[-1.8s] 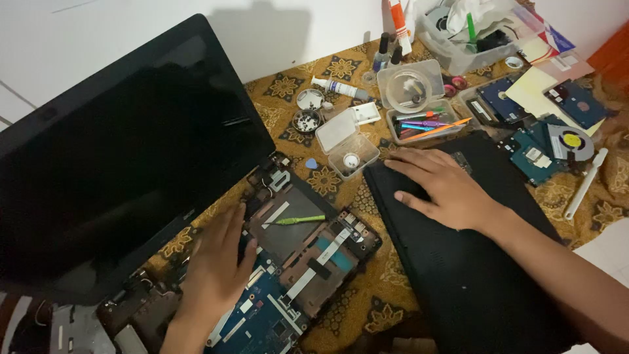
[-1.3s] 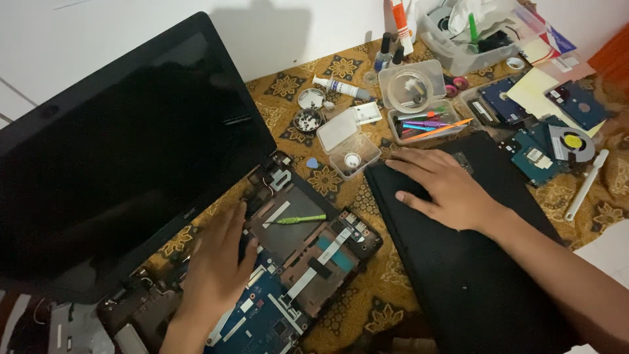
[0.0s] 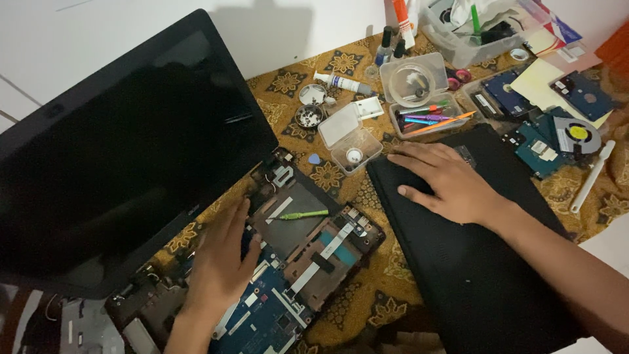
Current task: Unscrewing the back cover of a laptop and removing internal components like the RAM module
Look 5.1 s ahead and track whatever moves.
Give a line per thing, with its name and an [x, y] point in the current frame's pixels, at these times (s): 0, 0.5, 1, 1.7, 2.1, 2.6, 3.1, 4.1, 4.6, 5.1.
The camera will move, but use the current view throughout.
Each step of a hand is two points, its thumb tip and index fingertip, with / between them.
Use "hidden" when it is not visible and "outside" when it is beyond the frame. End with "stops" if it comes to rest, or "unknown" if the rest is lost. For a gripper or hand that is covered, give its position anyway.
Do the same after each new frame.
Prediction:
green precision screwdriver: [303, 214] [303, 214] [301, 213] [327, 193] [453, 172] [499, 180] [532, 198] [502, 201] [490, 204] [487, 207]
left hand: [259, 238]/[245, 201] [260, 236]/[246, 200] [260, 237]/[248, 202] [259, 237]/[247, 201] [259, 238]/[248, 200] [266, 247]/[258, 204] [472, 254]/[453, 200] [469, 246]/[453, 198] [469, 246]/[454, 197] [463, 244]/[451, 197]
right hand: [402, 190]/[389, 159] [362, 217]/[352, 190] [304, 220]/[298, 194] [347, 196]/[346, 188] [466, 180]/[462, 173] [511, 190]/[502, 185] [537, 203]/[531, 193] [493, 216]/[497, 183] [478, 218]/[491, 196] [493, 223]/[493, 197]

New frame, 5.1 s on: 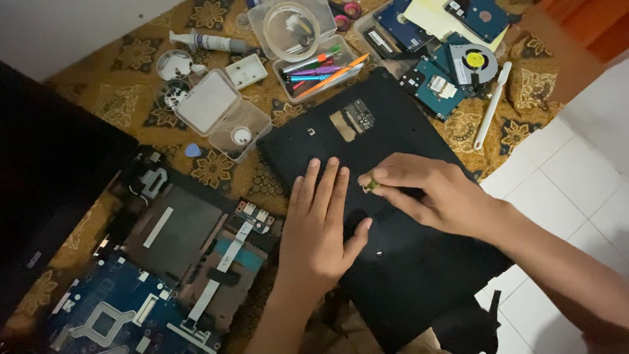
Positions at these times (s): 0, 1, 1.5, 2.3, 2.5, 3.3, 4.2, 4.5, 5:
green precision screwdriver: [374, 183] [374, 180] [379, 180] [381, 173] [378, 173] [382, 168] [381, 174] [382, 168] [383, 168]
left hand: [367, 220]/[346, 170] [343, 208]/[346, 172] [344, 207]/[345, 171] [345, 206]/[347, 171] [345, 206]/[347, 170] [346, 207]/[346, 173] [345, 208]/[347, 171] [346, 204]/[347, 170] [353, 198]/[343, 170]
right hand: [384, 198]/[373, 174] [373, 197]/[369, 180] [372, 195]/[372, 168] [371, 191]/[375, 156] [368, 188]/[371, 154] [370, 185]/[376, 145] [378, 183]/[377, 157] [376, 178]/[377, 145] [377, 183]/[380, 144]

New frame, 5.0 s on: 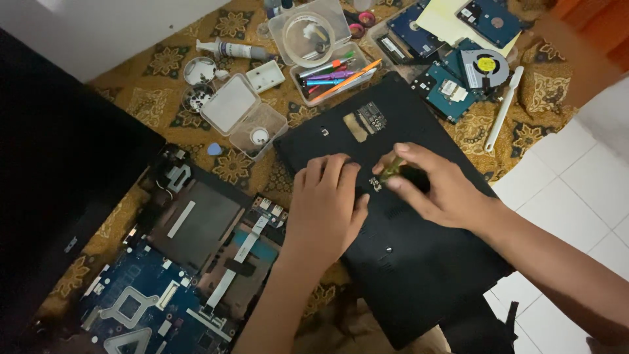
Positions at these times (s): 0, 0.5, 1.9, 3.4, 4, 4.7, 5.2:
green precision screwdriver: [392, 166] [395, 168] [392, 168] [393, 170] [411, 154] [484, 145] [541, 179]
left hand: [364, 196]/[354, 170] [364, 196]/[355, 173] [365, 197]/[358, 169] [365, 198]/[366, 177] [379, 193]/[374, 177] [274, 147]/[278, 134] [382, 135]/[389, 132]
right hand: [386, 181]/[390, 143] [390, 179]/[399, 140] [386, 182]/[391, 149] [386, 182]/[391, 149] [407, 165]/[430, 117] [478, 160]/[526, 98] [532, 198]/[581, 145]

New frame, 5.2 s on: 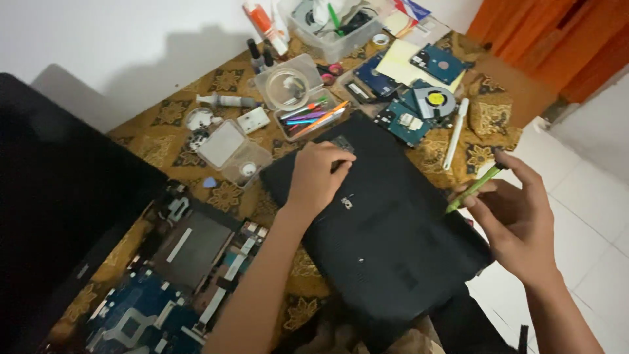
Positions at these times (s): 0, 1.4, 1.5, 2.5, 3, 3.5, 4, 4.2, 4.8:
green precision screwdriver: [474, 188] [404, 156] [403, 157] [406, 159] [409, 163] hidden hidden hidden hidden
left hand: [351, 162]/[357, 159] [338, 222]/[338, 204] [340, 221]/[336, 204] [253, 153]/[256, 162] [246, 156]/[243, 155] [206, 150]/[204, 149] [239, 145]/[235, 163] [240, 150]/[238, 163] [237, 152]/[229, 168]
right hand: [471, 205]/[497, 158] [395, 171]/[391, 140] [395, 168]/[391, 142] [397, 173]/[394, 153] [395, 176]/[402, 159] [397, 180]/[400, 162] [398, 180]/[400, 158] [399, 181]/[402, 160] [398, 177]/[405, 156]

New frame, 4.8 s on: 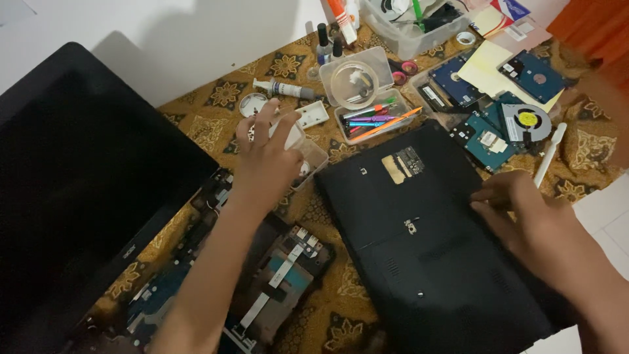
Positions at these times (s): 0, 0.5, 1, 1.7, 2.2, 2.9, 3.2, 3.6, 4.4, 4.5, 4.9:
green precision screwdriver: hidden [497, 193] [492, 192] [486, 196] [481, 198] [500, 188] [512, 201] [493, 195] [493, 186] [491, 189] [497, 189]
left hand: [296, 151]/[286, 168] [288, 148]/[289, 146] [426, 213]/[424, 201] [431, 225]/[435, 209] stops
right hand: [481, 211]/[494, 188] [478, 210]/[500, 194] [478, 207]/[483, 188] [467, 200]/[490, 210] [466, 197]/[491, 206] [474, 197]/[504, 173] [475, 192]/[526, 174] [473, 206]/[501, 179] [480, 203]/[506, 167] stops

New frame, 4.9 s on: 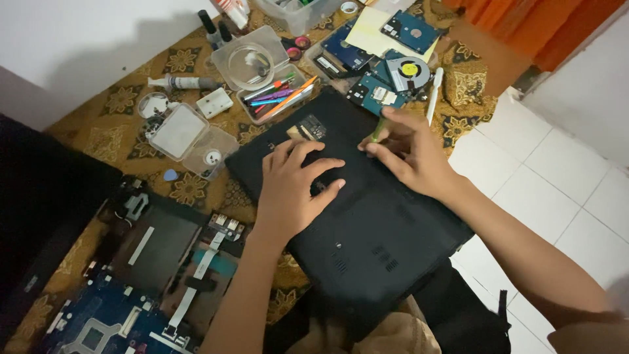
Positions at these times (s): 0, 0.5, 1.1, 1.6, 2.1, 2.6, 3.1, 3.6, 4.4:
green precision screwdriver: [378, 130] [372, 141] [380, 135] [377, 135] [373, 137] [375, 134] [377, 131] [380, 128] [384, 126]
right hand: [372, 144]/[382, 107] [367, 155]/[377, 124] [370, 151]/[388, 112] [366, 148]/[379, 109] [365, 155]/[381, 115] [367, 150]/[379, 112] [378, 144]/[387, 109] [376, 144]/[388, 99] [384, 138]/[402, 97]

